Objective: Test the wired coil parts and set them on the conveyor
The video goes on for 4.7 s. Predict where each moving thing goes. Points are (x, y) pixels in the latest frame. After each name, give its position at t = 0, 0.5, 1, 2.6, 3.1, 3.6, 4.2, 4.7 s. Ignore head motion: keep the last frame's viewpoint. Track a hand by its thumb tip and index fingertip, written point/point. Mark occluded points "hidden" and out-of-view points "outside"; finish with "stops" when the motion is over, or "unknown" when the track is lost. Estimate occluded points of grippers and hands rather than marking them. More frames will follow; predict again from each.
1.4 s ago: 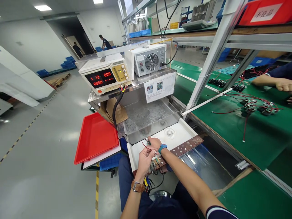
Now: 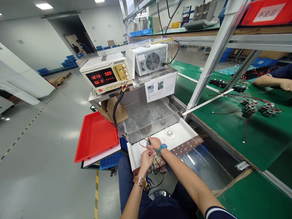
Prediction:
wired coil part with red-black lead: (149, 142) (149, 142) (149, 142) (257, 123) hidden hidden hidden hidden
wired coil part with red-black lead: hidden hidden hidden outside outside outside (153, 139) (148, 144)
right hand: (147, 145)/(148, 140) (147, 146)/(148, 140) (147, 146)/(148, 141) (253, 125)/(262, 122) outside outside (148, 141)/(150, 137) (144, 147)/(150, 141)

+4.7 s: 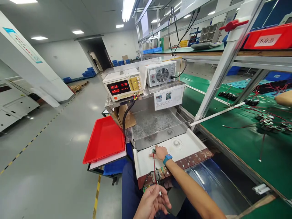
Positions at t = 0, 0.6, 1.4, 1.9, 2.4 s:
left hand: (159, 184)/(165, 192) (158, 157)/(158, 159) (162, 162)/(162, 161) stops

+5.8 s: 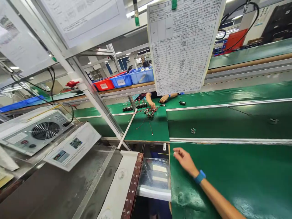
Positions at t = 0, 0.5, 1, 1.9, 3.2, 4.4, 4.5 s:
wired coil part with red-black lead: (193, 131) (188, 129) (134, 180) outside outside outside outside
right hand: (174, 152)/(173, 151) (186, 130)/(188, 128) (143, 184)/(137, 174) outside outside stops

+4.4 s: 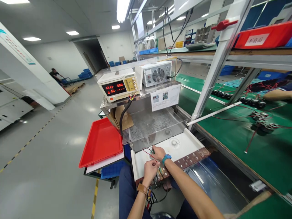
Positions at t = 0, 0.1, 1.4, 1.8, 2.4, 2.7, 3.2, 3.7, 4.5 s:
wired coil part with red-black lead: (153, 151) (153, 151) (279, 140) hidden hidden hidden hidden hidden hidden
wired coil part with red-black lead: outside outside outside outside (271, 206) (185, 165) (151, 151) (151, 152) (153, 152)
right hand: (152, 155)/(153, 150) (152, 155)/(153, 150) (274, 141)/(291, 139) outside unknown

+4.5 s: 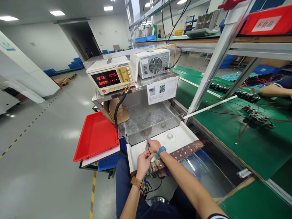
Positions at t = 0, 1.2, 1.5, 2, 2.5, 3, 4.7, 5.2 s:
wired coil part with red-black lead: (149, 145) (148, 144) (148, 145) (148, 145) (148, 145) (148, 145) (269, 129) hidden
right hand: (147, 147)/(148, 142) (147, 147)/(148, 142) (147, 147)/(148, 142) (147, 147)/(149, 142) (147, 147)/(148, 142) (147, 147)/(148, 143) (250, 132)/(264, 129) outside

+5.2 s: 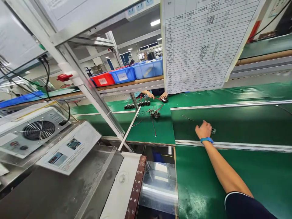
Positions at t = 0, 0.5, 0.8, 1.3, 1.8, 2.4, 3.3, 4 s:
wired coil part with red-black lead: (213, 131) (183, 132) outside outside outside outside outside outside
right hand: (197, 126)/(203, 121) (178, 133)/(180, 128) outside outside outside outside stops

